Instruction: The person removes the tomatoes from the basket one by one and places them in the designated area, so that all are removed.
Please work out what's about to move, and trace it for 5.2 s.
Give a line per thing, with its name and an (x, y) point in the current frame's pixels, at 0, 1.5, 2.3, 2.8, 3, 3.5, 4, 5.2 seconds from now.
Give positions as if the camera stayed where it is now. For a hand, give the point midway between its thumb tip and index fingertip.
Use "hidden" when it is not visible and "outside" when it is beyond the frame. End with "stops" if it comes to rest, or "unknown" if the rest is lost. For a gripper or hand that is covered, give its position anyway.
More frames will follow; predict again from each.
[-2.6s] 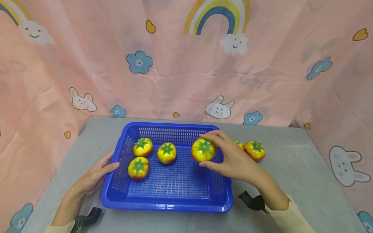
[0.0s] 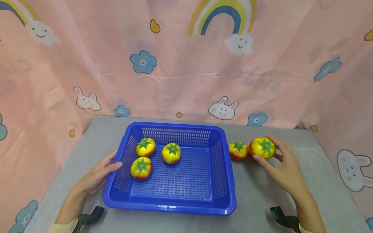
yellow-red tomato: (262, 149) (284, 149) (281, 154) stops
right hand: (265, 145) (288, 146) (284, 151) (283, 152) (282, 152) (283, 152) (284, 151) (261, 144)

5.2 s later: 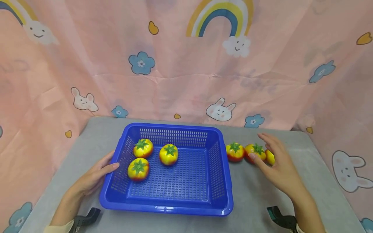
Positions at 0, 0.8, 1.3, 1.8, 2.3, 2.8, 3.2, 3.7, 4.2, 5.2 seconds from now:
yellow-red tomato: (168, 155) (168, 155) (168, 155) (168, 155) (168, 155) (168, 155) (168, 154) (168, 154) (168, 154) (176, 153)
right hand: (258, 145) (231, 138) (209, 136) (192, 138) (182, 143) (175, 148) (171, 151) (169, 153) (170, 153) (177, 153)

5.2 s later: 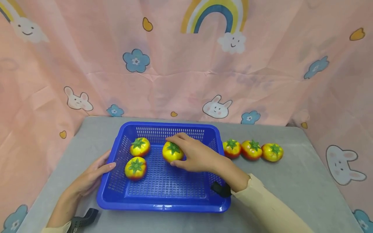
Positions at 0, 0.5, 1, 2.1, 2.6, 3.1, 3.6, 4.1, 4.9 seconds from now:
yellow-red tomato: (173, 151) (184, 151) (192, 152) (219, 156) (230, 158) (239, 161) (239, 162) (237, 166) (236, 169)
right hand: (174, 151) (185, 151) (194, 151) (221, 154) (233, 155) (242, 157) (242, 159) (239, 163) (239, 165)

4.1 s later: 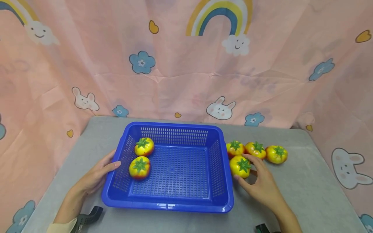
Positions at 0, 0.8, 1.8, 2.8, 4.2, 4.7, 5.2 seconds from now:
right hand: (242, 164) (242, 166) (241, 166) (245, 161) (228, 152) (222, 148) (205, 146)

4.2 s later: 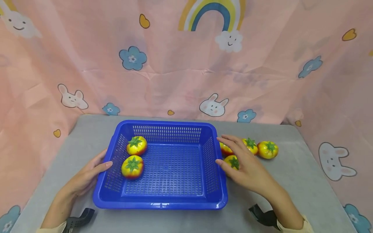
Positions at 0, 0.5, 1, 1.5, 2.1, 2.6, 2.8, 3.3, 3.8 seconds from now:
right hand: (222, 149) (216, 145) (199, 143) (179, 144) (158, 150) (145, 159) (140, 160) (133, 165) (134, 171)

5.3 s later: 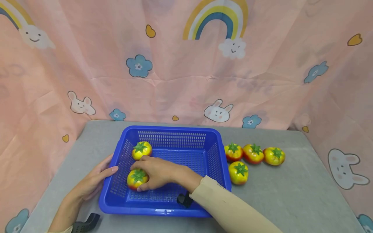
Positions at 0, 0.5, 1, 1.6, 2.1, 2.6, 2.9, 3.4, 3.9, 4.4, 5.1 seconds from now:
yellow-red tomato: (138, 179) (138, 175) (143, 166) (160, 160) (177, 157) (195, 156) (204, 156) (219, 157) (233, 158) (249, 161) (259, 162)
right hand: (141, 179) (141, 173) (146, 165) (162, 160) (178, 158) (196, 156) (205, 156) (220, 156) (234, 157) (249, 160) (260, 160)

